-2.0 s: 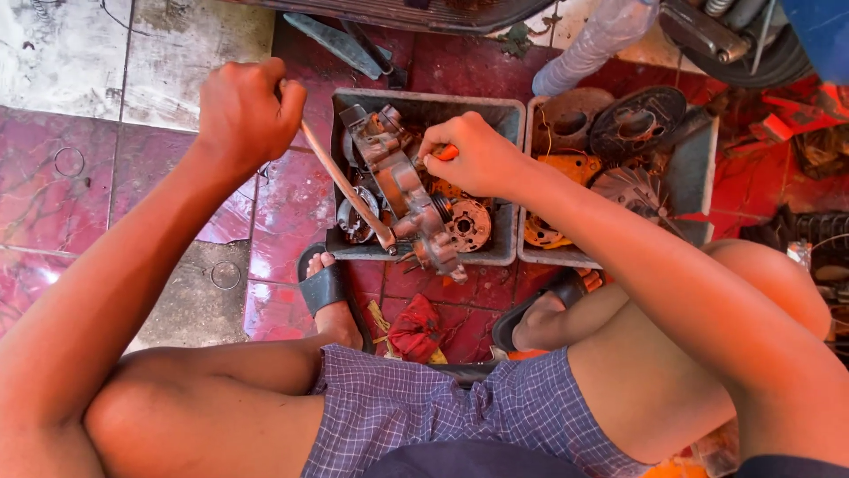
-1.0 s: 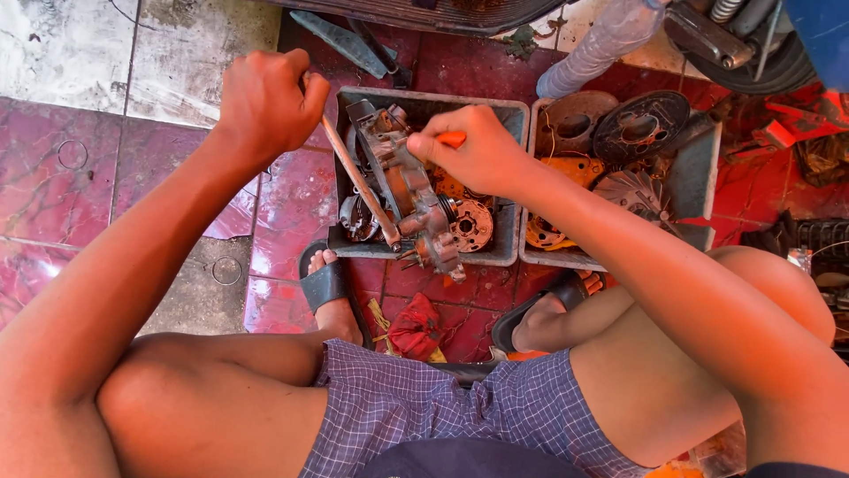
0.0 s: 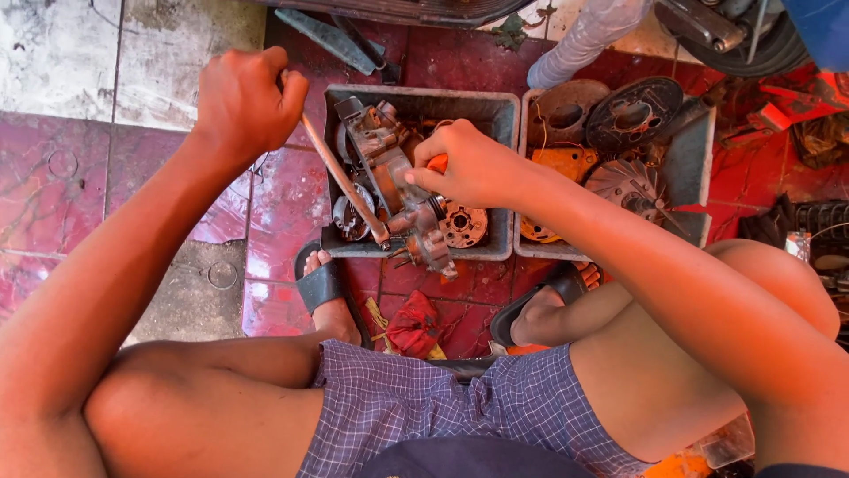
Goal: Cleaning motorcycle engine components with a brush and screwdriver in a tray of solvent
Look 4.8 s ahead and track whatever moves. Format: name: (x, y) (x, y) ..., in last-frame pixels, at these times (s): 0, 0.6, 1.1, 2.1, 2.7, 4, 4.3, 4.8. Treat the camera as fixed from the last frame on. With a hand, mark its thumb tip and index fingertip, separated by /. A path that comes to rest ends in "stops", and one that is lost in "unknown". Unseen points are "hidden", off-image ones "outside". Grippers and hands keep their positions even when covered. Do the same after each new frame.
metal engine cover with attached hose: (395, 183) (395, 184) (390, 187) (381, 186) (380, 182) (375, 182) (386, 189) (385, 186)
orange-handled paintbrush: (430, 167) (419, 157) (405, 147) (391, 166) (392, 185) (379, 182) (394, 154) (403, 135)
right hand: (408, 175)/(433, 186) (398, 158)/(397, 168) (387, 144)/(393, 163) (425, 197)/(396, 190) (394, 226)/(382, 214) (398, 205)/(380, 193) (388, 160)/(378, 151) (394, 140)/(385, 133)

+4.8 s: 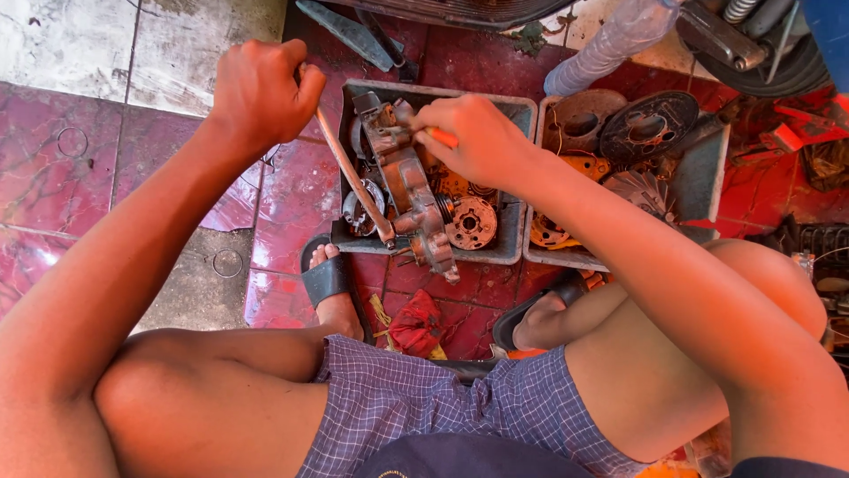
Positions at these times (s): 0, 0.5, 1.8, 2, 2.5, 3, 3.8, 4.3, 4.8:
orange-handled paintbrush: (428, 133) (444, 171) (478, 213) (476, 219) (473, 229) (469, 237) (465, 184) (473, 217) (472, 209)
left hand: (305, 67)/(284, 87) (297, 75)/(275, 91) (293, 71)/(268, 91) stops
right hand: (418, 138)/(410, 130) (430, 177)/(428, 188) (468, 216)/(473, 234) (457, 216)/(468, 229) (457, 231)/(462, 245) (452, 236)/(478, 251) (450, 179)/(453, 196) (460, 213)/(468, 230) (456, 208)/(454, 212)

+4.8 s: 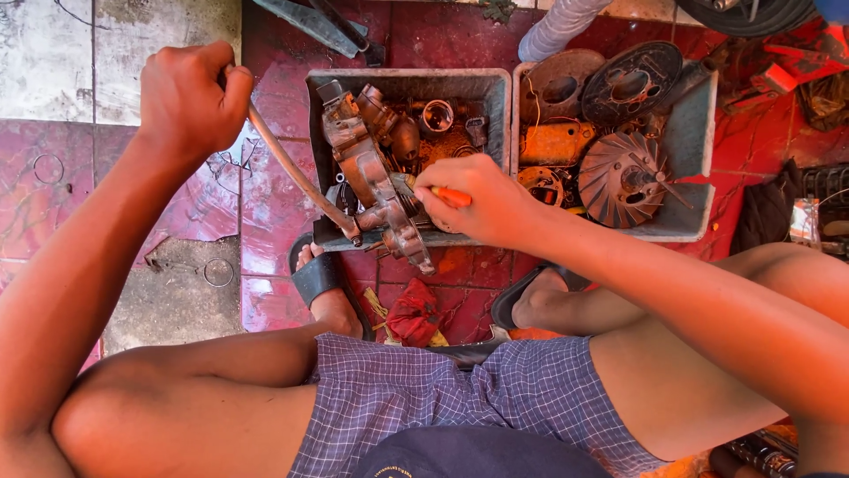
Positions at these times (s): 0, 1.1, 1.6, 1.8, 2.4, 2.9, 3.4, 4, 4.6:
orange-handled paintbrush: (435, 193) (461, 186) (449, 166) (456, 169) (453, 171) (424, 153) (396, 151) (404, 149) (398, 181)
left hand: (232, 70)/(209, 94) (231, 71)/(207, 96) (232, 72)/(206, 97) (230, 71)/(206, 96) (227, 70)/(204, 94) (231, 71)/(207, 96) (248, 70)/(224, 91) (256, 65)/(233, 86) (254, 67)/(231, 90)
right hand: (418, 194)/(418, 198) (453, 192)/(446, 188) (439, 164)/(440, 175) (448, 162)/(448, 174) (452, 162)/(447, 168) (416, 151)/(409, 153) (386, 162)/(379, 158) (396, 163)/(393, 169) (394, 189)/(400, 202)

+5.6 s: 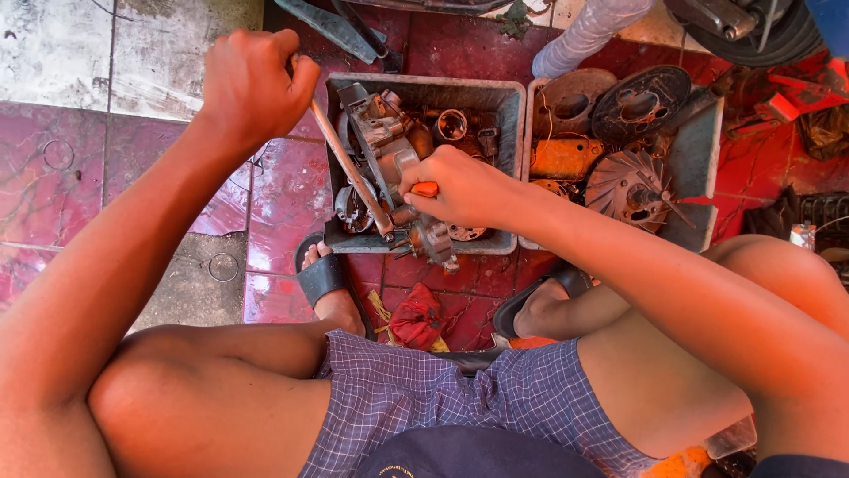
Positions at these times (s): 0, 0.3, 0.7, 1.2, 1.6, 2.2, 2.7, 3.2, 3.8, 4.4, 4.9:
metal engine cover with attached hose: (395, 174) (398, 172) (396, 171) (403, 174) (399, 177) (400, 185) (442, 183) (507, 203) (509, 191) (460, 168) (409, 173)
orange-handled paintbrush: (418, 187) (421, 201) (416, 201) (425, 172) (427, 150) (515, 148) (568, 155) (601, 155) (614, 150) (607, 151) (532, 162)
left hand: (295, 63)/(272, 81) (296, 61)/(273, 79) (294, 62)/(272, 81) (297, 59)/(272, 78) (292, 62)/(271, 83) (294, 91)/(272, 102) (387, 121)/(357, 122) (481, 213)/(447, 192) (475, 224)/(459, 202) (420, 125)/(399, 113) (404, 30)/(384, 39)
right hand: (405, 194)/(406, 200) (419, 207)/(419, 210) (413, 201)/(424, 204) (422, 178)/(411, 181) (427, 161)/(413, 161) (509, 150)/(510, 155) (561, 159)/(561, 163) (599, 158)/(594, 161) (610, 159)/(598, 155) (600, 160)/(598, 154) (520, 170)/(514, 161)

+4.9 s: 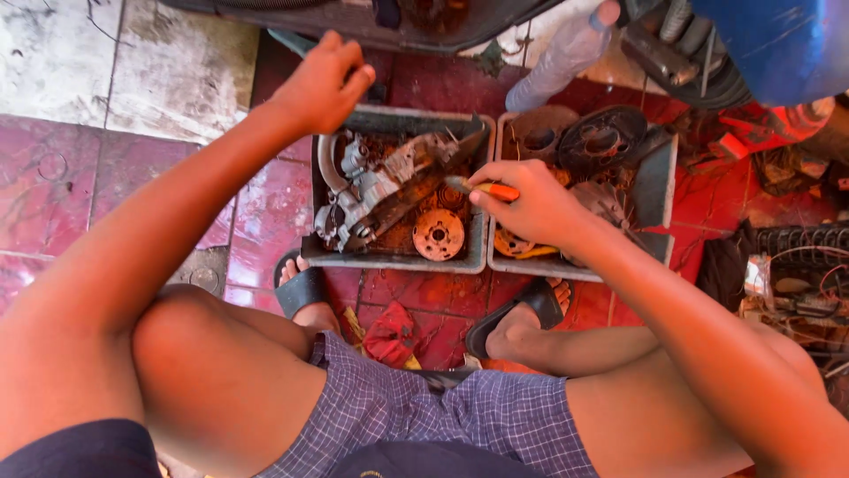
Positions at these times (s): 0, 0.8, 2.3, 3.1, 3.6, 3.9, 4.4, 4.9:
orange-handled paintbrush: (483, 189) (386, 175) (390, 161) (387, 167) (381, 160) (378, 165) (370, 181) (405, 200)
right hand: (471, 195)/(468, 187) (386, 183)/(401, 191) (392, 165)/(406, 179) (389, 167)/(401, 182) (383, 160)/(393, 173) (386, 171)/(400, 171) (377, 178)/(391, 186) (408, 228)/(404, 220)

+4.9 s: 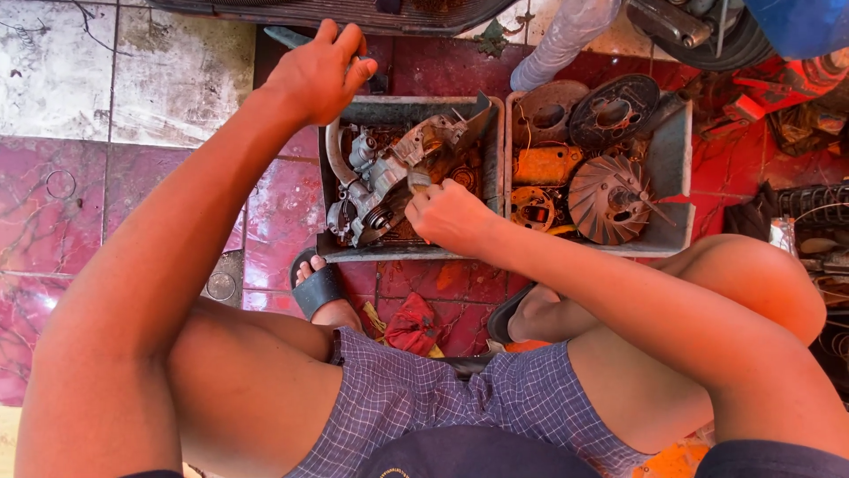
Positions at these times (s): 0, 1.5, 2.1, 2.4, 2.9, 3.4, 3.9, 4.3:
orange-handled paintbrush: (421, 189) (409, 155) (409, 141) (402, 149) (402, 169) (393, 156) (394, 169) (388, 169)
right hand: (426, 216)/(421, 209) (403, 152)/(405, 164) (399, 141)/(401, 155) (392, 149)/(400, 159) (406, 190)/(399, 176) (397, 185)/(389, 163) (397, 193)/(389, 173) (386, 190)/(381, 170)

